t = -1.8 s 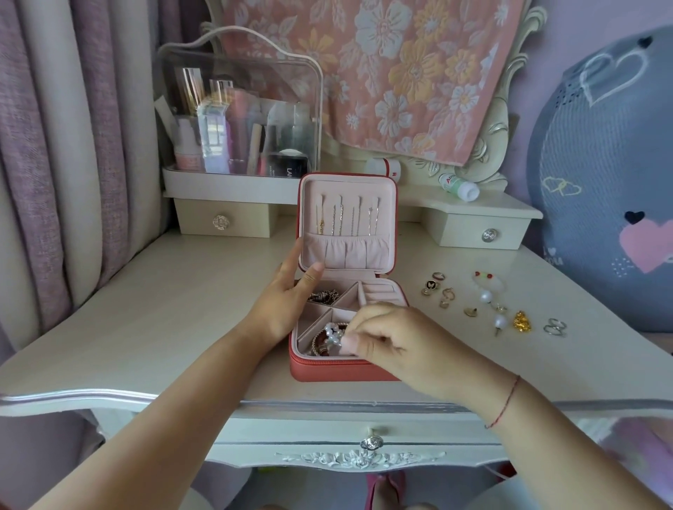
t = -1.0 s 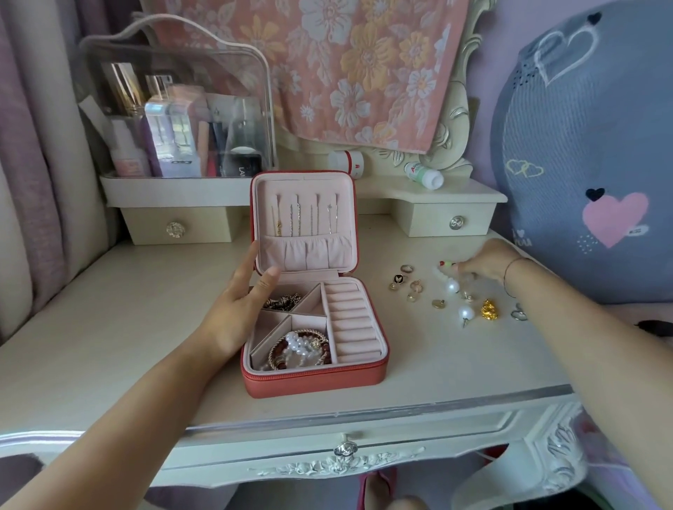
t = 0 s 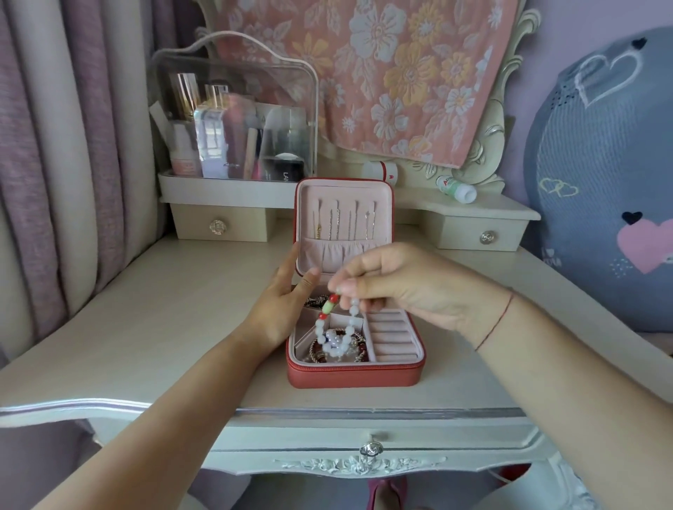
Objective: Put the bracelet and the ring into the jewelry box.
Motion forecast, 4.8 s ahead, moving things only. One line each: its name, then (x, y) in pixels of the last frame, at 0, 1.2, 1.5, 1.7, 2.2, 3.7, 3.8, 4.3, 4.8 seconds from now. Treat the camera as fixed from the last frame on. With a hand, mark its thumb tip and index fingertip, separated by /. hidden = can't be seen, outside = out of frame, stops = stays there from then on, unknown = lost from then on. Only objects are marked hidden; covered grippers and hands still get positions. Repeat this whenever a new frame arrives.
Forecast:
white bead bracelet with red and green beads: (336, 325) (335, 344) stops
large pearl earring: (485, 298) (485, 300) (483, 299) (451, 295) (364, 282) (367, 290) stops
large pearl earring: (498, 326) (498, 326) (498, 326) (498, 326) (498, 326) (490, 316) (480, 297) (389, 277) (381, 289)
right hand: (340, 293)/(332, 291) (480, 290)/(479, 285) (480, 301)/(476, 295) (472, 284)/(464, 278) (361, 284)/(358, 276) (482, 321)/(480, 315) (472, 301)/(470, 292) (387, 279)/(382, 273) (382, 286)/(375, 283)

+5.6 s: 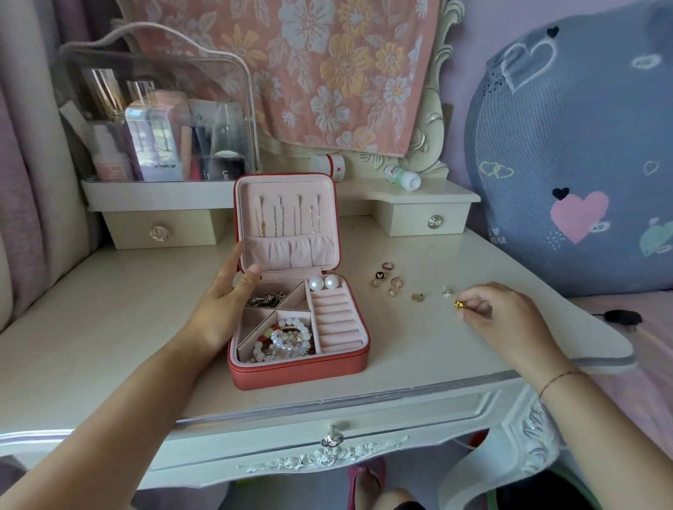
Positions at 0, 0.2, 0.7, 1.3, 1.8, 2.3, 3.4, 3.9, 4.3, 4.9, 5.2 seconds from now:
gold flower earring: (461, 304) (459, 306) (415, 287) (323, 279) (318, 299) (327, 301) (319, 294) stops
gold flower earring: (457, 298) (457, 298) (457, 298) (457, 298) (457, 298) (457, 298) (457, 298) (457, 298) (413, 290) (348, 278) (333, 277)
right hand: (459, 316)/(454, 304) (460, 315)/(459, 309) (417, 279)/(414, 288) (323, 266)/(318, 272) (309, 291)/(320, 293) (320, 289)/(323, 292) (326, 295)/(318, 288) (330, 293)/(319, 288) (449, 301)/(455, 294) (355, 276)/(350, 272) (335, 285)/(329, 274)

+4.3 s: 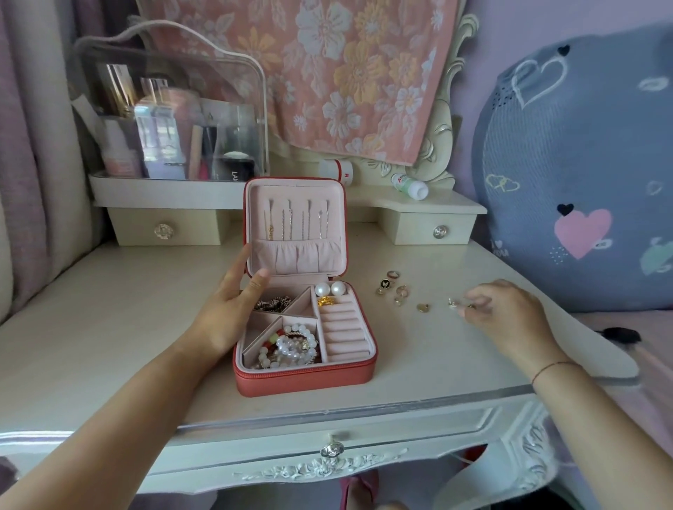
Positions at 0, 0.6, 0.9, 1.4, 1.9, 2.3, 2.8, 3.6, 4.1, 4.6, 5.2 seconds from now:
gold flower earring: (423, 301) (357, 286) (341, 284) (340, 292) (338, 299) stops
small gold and pearl earring: (453, 302) (453, 302) (453, 302) (453, 302) (453, 302) (453, 302) (453, 302) (458, 308) (384, 293) (356, 301) (326, 309)
right hand: (455, 313)/(461, 306) (363, 284)/(359, 280) (342, 293)/(337, 280) (343, 297)/(336, 289) (344, 293)/(340, 290) (350, 297)/(339, 294) (453, 309)/(444, 302) (463, 316)/(458, 315) (386, 301)/(384, 299) (324, 301)/(335, 311) (319, 298)/(335, 304)

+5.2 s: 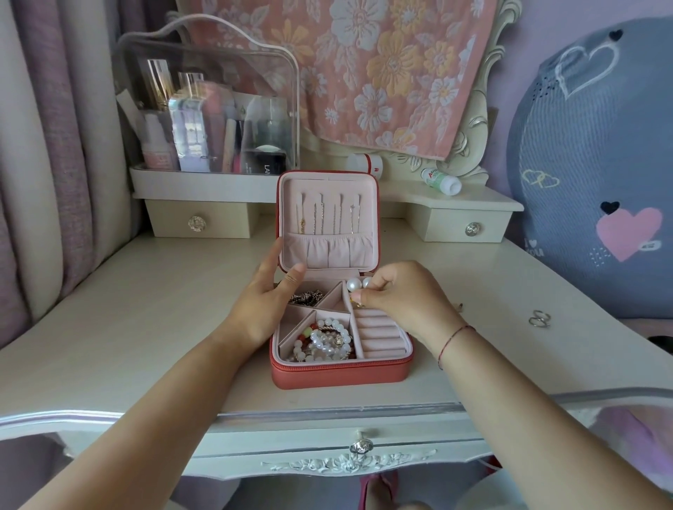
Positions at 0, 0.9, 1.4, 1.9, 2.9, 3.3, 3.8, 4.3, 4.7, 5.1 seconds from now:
small gold and pearl earring: (411, 288) (411, 288) (411, 290) (394, 273) (370, 305) (371, 304) (378, 305) stops
right hand: (351, 293)/(368, 300) (458, 273)/(450, 271) (410, 286)/(413, 289) (391, 276)/(392, 271) (375, 304)/(366, 307) (369, 300)/(380, 301) (383, 299)/(383, 301) (363, 301)/(353, 300) (364, 309)/(356, 312) (385, 289)/(367, 285)

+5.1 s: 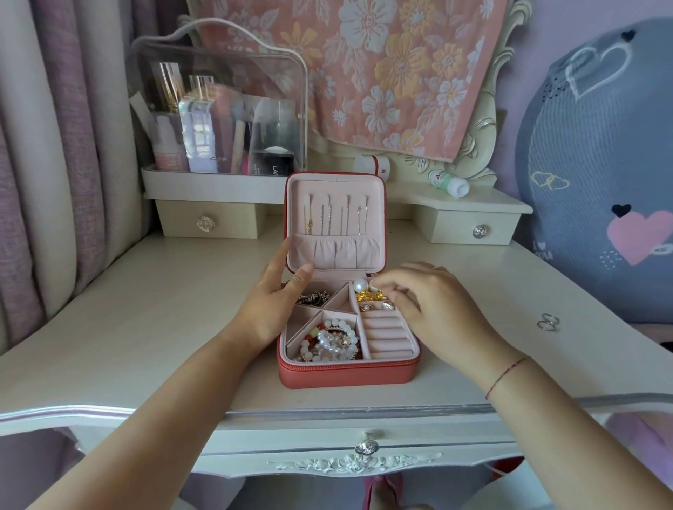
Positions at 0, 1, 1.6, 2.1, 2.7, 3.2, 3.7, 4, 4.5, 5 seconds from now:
black and gold round earring: hidden (462, 309) (383, 306) (370, 313) (373, 311) (368, 311) stops
right hand: (392, 290)/(374, 286) (464, 308)/(462, 309) (384, 297)/(383, 302) (372, 302)/(372, 315) (386, 309)/(376, 304) (374, 317)/(371, 306) (390, 310)/(388, 318) (390, 318)/(391, 326) (382, 316)/(370, 316) (400, 294)/(386, 294)

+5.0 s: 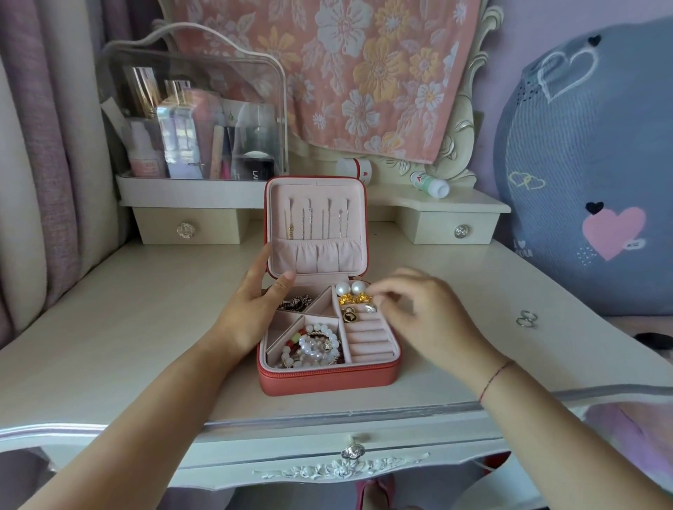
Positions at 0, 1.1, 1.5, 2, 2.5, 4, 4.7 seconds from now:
black and gold round earring: hidden (390, 293) (370, 318) (364, 317) (365, 314) (365, 317) hidden
small rose gold ring: hidden hidden hidden hidden hidden (376, 298) (349, 329)
right hand: (381, 296)/(367, 297) (383, 286)/(387, 290) (365, 307)/(366, 308) (360, 303)/(367, 306) (360, 308)/(377, 308) (375, 293)/(369, 291) (347, 315)/(341, 320)

